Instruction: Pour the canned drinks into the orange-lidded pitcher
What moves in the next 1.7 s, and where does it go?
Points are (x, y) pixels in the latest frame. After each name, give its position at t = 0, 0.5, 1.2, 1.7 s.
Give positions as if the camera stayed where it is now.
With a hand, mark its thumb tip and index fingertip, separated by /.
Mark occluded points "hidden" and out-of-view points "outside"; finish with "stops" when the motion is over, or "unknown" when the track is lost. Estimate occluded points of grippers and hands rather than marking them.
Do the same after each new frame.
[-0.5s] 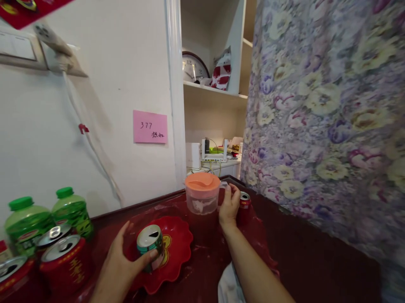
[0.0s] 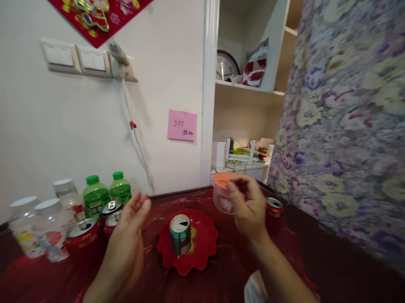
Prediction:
teal green can: (181, 235) (178, 236) (175, 231) (178, 227)
left hand: (147, 199)/(143, 192) (122, 200)/(132, 190) stops
right hand: (230, 186)/(232, 183) (172, 248)/(184, 208) (169, 240)/(180, 204) (169, 235)/(183, 194)

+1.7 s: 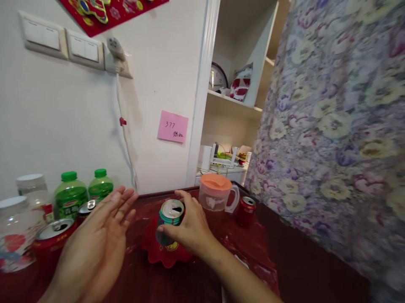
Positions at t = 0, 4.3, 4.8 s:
teal green can: (170, 221) (232, 198) (232, 200)
right hand: (160, 230)/(174, 192) (234, 191)/(237, 190) unknown

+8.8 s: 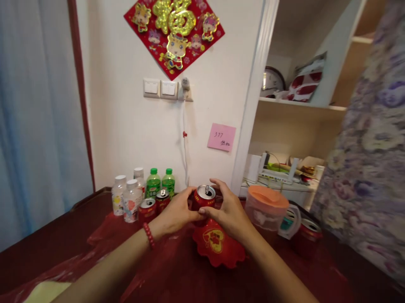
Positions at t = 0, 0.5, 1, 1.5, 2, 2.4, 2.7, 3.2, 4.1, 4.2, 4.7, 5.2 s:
clear pitcher with orange lid: (265, 216) (265, 216) (265, 216) (263, 215) (264, 215) (265, 217) (267, 217) (271, 209) (263, 219) (261, 220) (256, 222) (255, 223)
red can with gold lettering: (203, 205) (201, 208) (206, 221) (207, 224) (209, 223) (209, 222) (210, 223) (210, 224) (215, 225) stops
left hand: (208, 217)/(206, 193) (208, 212)/(200, 198) (211, 224)/(203, 208) (212, 226)/(205, 210) (213, 228)/(206, 210) (211, 228)/(206, 210) (211, 229)/(206, 212) (210, 230)/(205, 212) (215, 235)/(208, 214) stops
right hand: (200, 208)/(209, 180) (245, 236)/(243, 236) (304, 195)/(298, 201) (299, 210)/(288, 220) (298, 205)/(294, 221) (301, 203)/(297, 220) (302, 196)/(302, 214) (301, 185)/(302, 201) (282, 190)/(289, 206) (281, 190)/(287, 205) (271, 192)/(280, 207) (267, 192)/(275, 208)

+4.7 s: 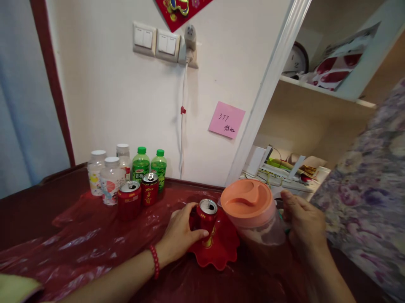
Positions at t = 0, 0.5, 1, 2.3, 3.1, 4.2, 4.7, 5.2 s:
left hand: (204, 232)/(200, 208) (204, 233)/(200, 209) (204, 236)/(199, 210) (206, 240)/(200, 211) stops
right hand: (281, 192)/(287, 210) (276, 191)/(281, 210) (274, 192)/(278, 210) (270, 195)/(273, 204) (270, 196)/(275, 205) stops

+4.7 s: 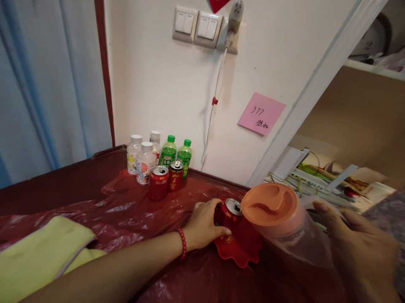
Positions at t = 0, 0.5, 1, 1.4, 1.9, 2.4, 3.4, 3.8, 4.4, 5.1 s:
right hand: (314, 203)/(318, 214) (316, 203)/(320, 214) (316, 204)/(327, 222) (318, 203)/(328, 220) (319, 203)/(333, 223) (317, 204)/(328, 220) (319, 203)/(323, 213) (317, 203)/(325, 217) (318, 204)/(323, 215) (314, 203)/(321, 215)

